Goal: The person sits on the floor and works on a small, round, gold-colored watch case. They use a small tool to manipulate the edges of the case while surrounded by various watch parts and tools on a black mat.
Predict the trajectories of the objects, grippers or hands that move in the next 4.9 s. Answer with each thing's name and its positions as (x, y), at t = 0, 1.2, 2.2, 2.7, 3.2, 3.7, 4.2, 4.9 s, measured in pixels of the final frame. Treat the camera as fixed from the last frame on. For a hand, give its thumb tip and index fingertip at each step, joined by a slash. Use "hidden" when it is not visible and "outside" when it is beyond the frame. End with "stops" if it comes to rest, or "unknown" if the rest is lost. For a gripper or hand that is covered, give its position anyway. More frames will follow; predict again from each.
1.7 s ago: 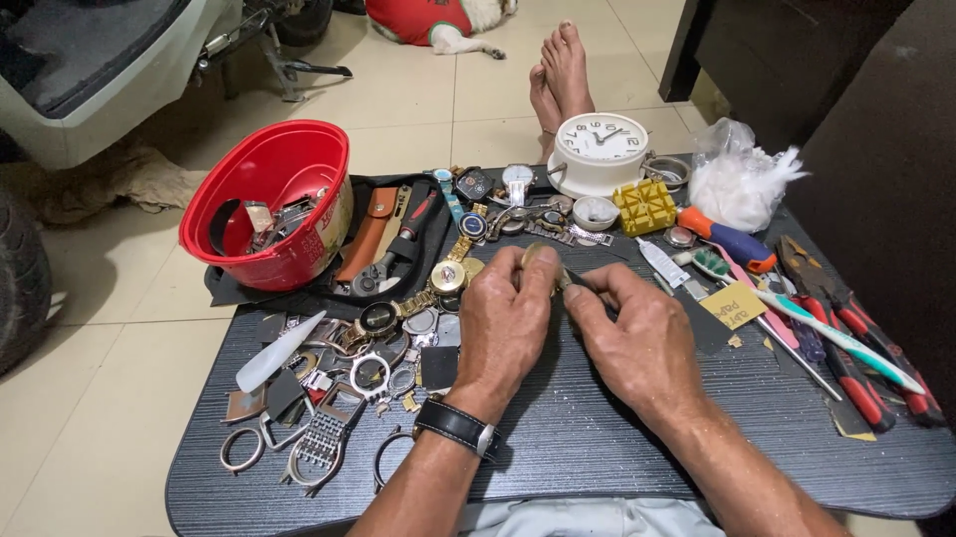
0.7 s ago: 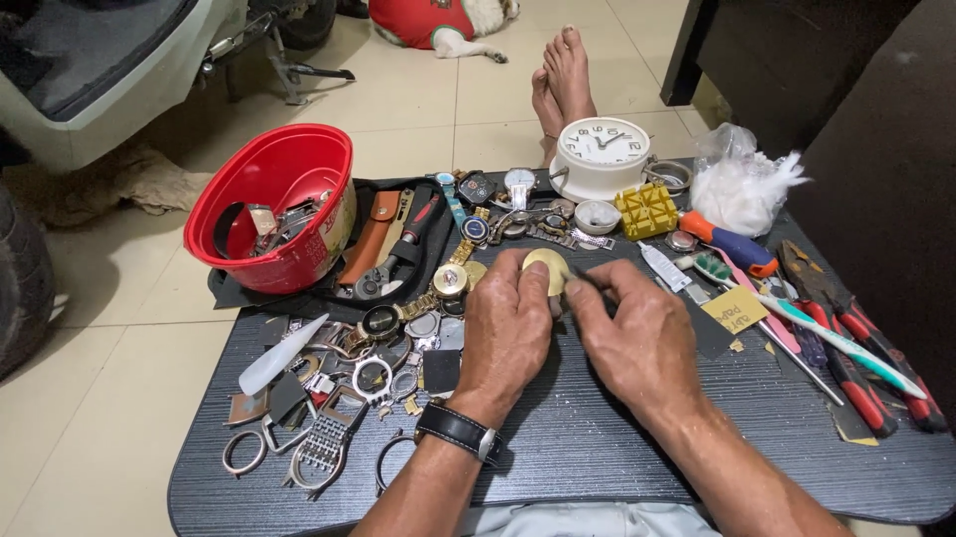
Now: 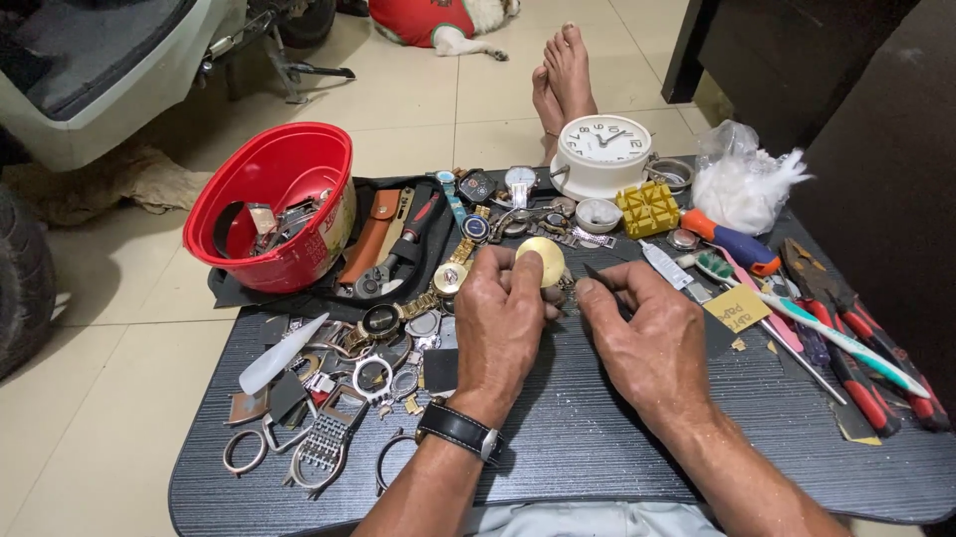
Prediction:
round gold watch case: (541, 263) (554, 275) (562, 277) stops
small dark sanding tool: (595, 276) (579, 289) (585, 282) (590, 279) (601, 275) (596, 271) (593, 274) (587, 278)
left hand: (531, 260)/(537, 267) (528, 267)/(545, 274) (540, 275)/(553, 275) (536, 273)/(549, 271) (544, 272)/(566, 279) (560, 285)/(573, 267) (556, 283)/(573, 268) (548, 279)/(568, 266)
right hand: (586, 287)/(591, 291) (569, 301)/(579, 290) (573, 294)/(585, 284) (580, 292)/(594, 285) (587, 284)/(600, 277) (590, 284)/(597, 272) (582, 289)/(589, 276) (579, 292)/(588, 273)

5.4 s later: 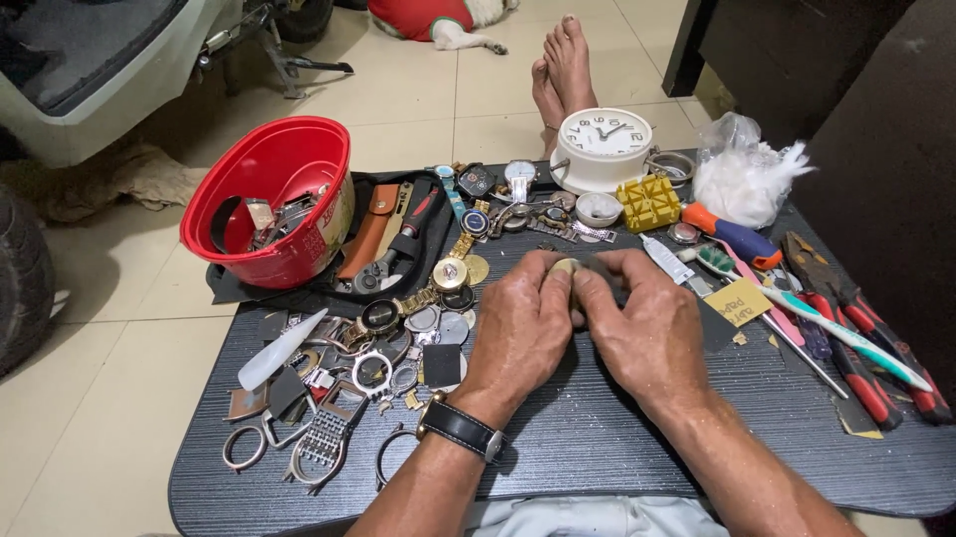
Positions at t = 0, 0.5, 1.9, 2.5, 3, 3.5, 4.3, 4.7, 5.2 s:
left hand: (552, 274)/(573, 269) (538, 266)/(554, 252) (533, 257)/(550, 252) (541, 261)/(559, 250) (545, 260)/(562, 249) (547, 262)/(564, 257) (566, 279)/(572, 257) (573, 288)/(579, 260) (569, 292)/(577, 273)
right hand: (579, 278)/(590, 271) (591, 278)/(596, 264) (584, 282)/(590, 280) (579, 288)/(585, 288) (581, 289)/(589, 289) (588, 282)/(598, 281) (600, 271)/(613, 255) (587, 274)/(603, 267) (595, 271)/(609, 274)

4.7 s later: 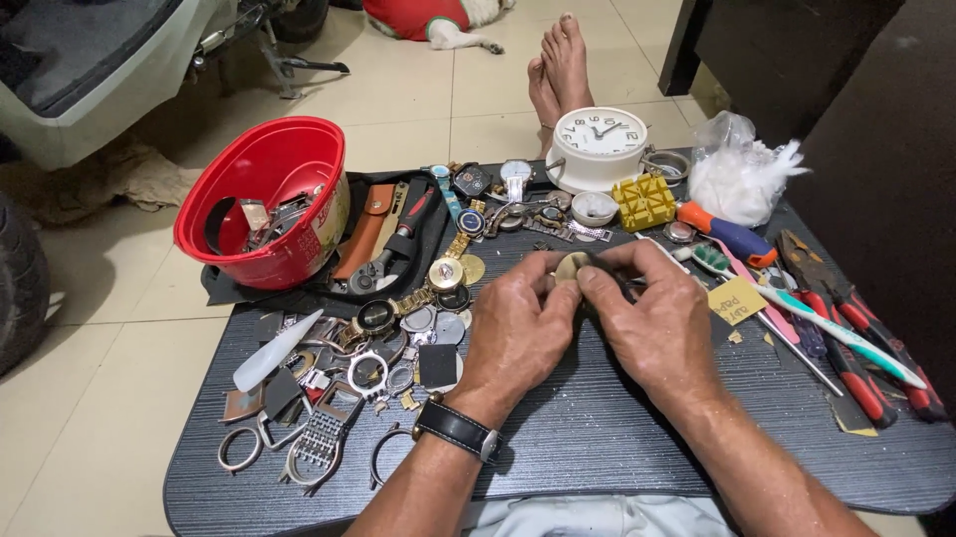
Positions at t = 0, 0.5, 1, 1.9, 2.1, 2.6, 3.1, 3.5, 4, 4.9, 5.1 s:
round gold watch case: (574, 272) (568, 275) (555, 271) (546, 271) (550, 269) (557, 269) (555, 277) (547, 271) stops
small dark sanding tool: (597, 263) (604, 260) (598, 263) (578, 275) (580, 271) (576, 274) (589, 264) (599, 262) (581, 275) stops
left hand: (568, 288)/(574, 260) (564, 293)/(572, 273) (546, 279)/(552, 260) (533, 271)/(529, 242) (532, 273)/(548, 251) (536, 268)/(550, 251) (542, 275)/(560, 262) (534, 271)/(544, 255) (527, 268)/(531, 246) (530, 268)/(528, 243) (536, 268)/(540, 253)
right hand: (582, 274)/(598, 267) (590, 271)/(604, 274) (584, 274)/(602, 276) (575, 286)/(581, 281) (576, 286)/(588, 280) (576, 283)/(580, 280) (579, 277)/(596, 274) (592, 276)/(602, 273) (575, 287)/(585, 287) stops

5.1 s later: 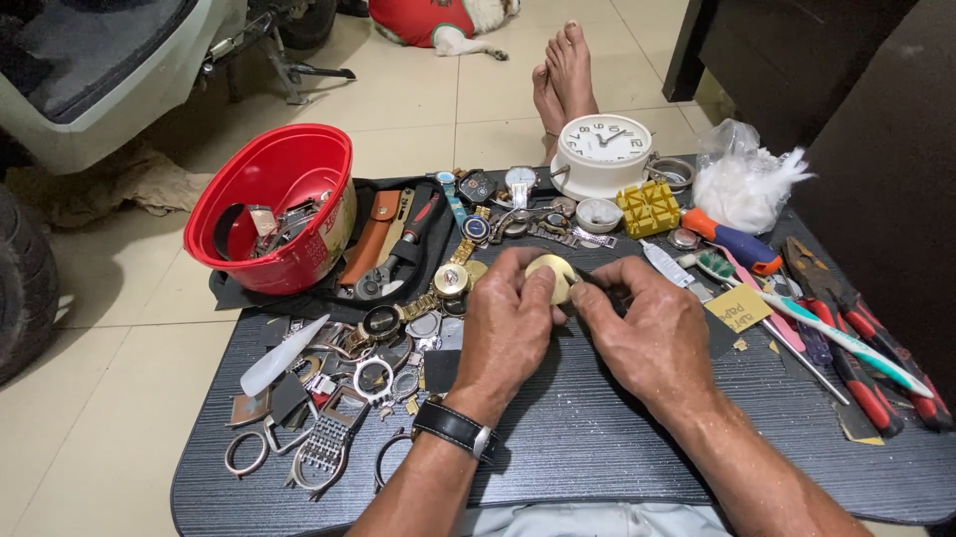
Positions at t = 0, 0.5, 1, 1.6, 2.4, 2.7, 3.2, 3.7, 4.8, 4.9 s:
left hand: (540, 273)/(544, 258) (536, 272)/(547, 260) (538, 280)/(551, 269) (547, 281)/(557, 272) (547, 281)/(556, 272) (547, 279)/(558, 275) (552, 273)/(557, 275) (544, 273)/(551, 271) (548, 274)/(554, 275) (548, 276)/(553, 279)
right hand: (583, 287)/(595, 291) (583, 291)/(593, 292) (596, 277)/(596, 281) (599, 272)/(596, 281) (591, 278)/(588, 285) (581, 280)/(583, 283) (598, 274)/(593, 278) (592, 271)/(590, 275) (584, 276)/(585, 276) (579, 281)/(578, 280)

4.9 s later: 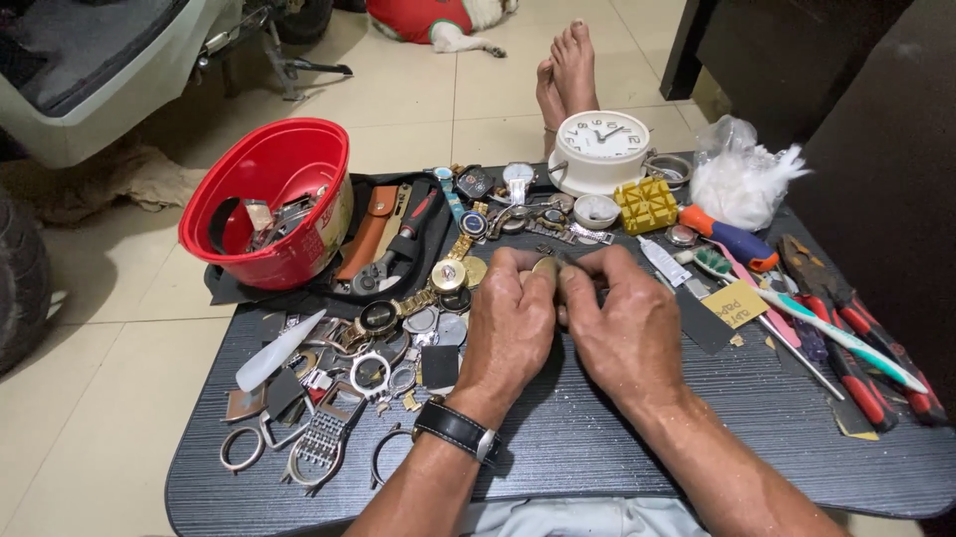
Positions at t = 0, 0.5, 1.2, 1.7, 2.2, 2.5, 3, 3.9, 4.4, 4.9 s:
left hand: (545, 269)/(551, 272) (546, 270)/(552, 272) (548, 275)/(560, 266) (542, 269)/(562, 272) (539, 265)/(564, 272) (540, 267)/(563, 275) (549, 274)/(576, 267) (551, 270)/(575, 292) (543, 268)/(570, 286) (544, 271)/(570, 271)

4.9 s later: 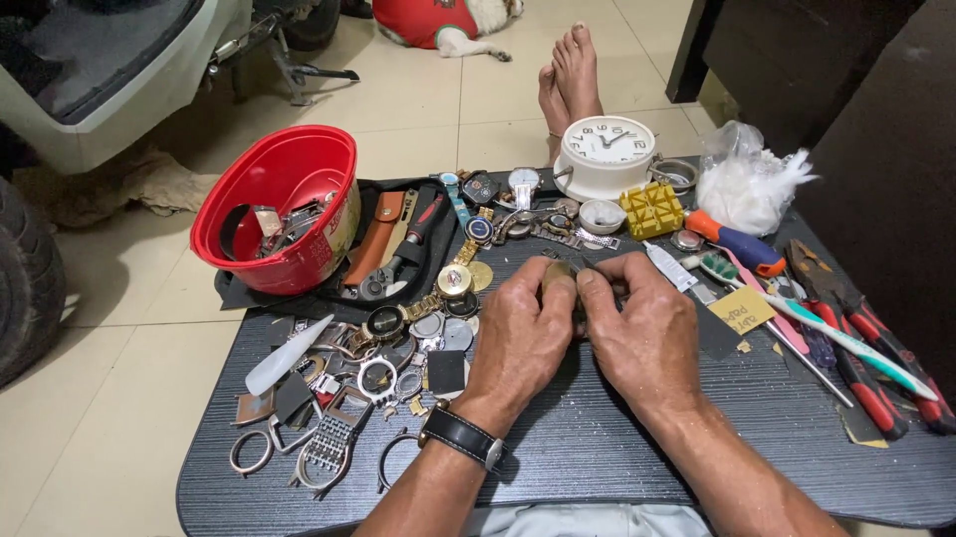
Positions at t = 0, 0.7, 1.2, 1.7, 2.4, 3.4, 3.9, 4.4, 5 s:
small dark sanding tool: (589, 265) (580, 272) (581, 275) (582, 272) (576, 282) (587, 269) (596, 262) (576, 280) (589, 273)
left hand: (550, 281)/(576, 281) (541, 267)/(561, 286) (534, 267)/(557, 283) (537, 267)/(555, 285) (525, 261)/(544, 266) (548, 271)/(566, 289) (538, 262)/(557, 275) (541, 265)/(551, 280) (545, 264)/(562, 281)
right hand: (588, 278)/(590, 284) (580, 287)/(588, 289) (581, 285)/(584, 289) (587, 283)/(588, 285) (576, 293)/(576, 292) (588, 277)/(589, 279) (596, 272)/(599, 271) (571, 297)/(573, 297) (578, 280)/(583, 272)

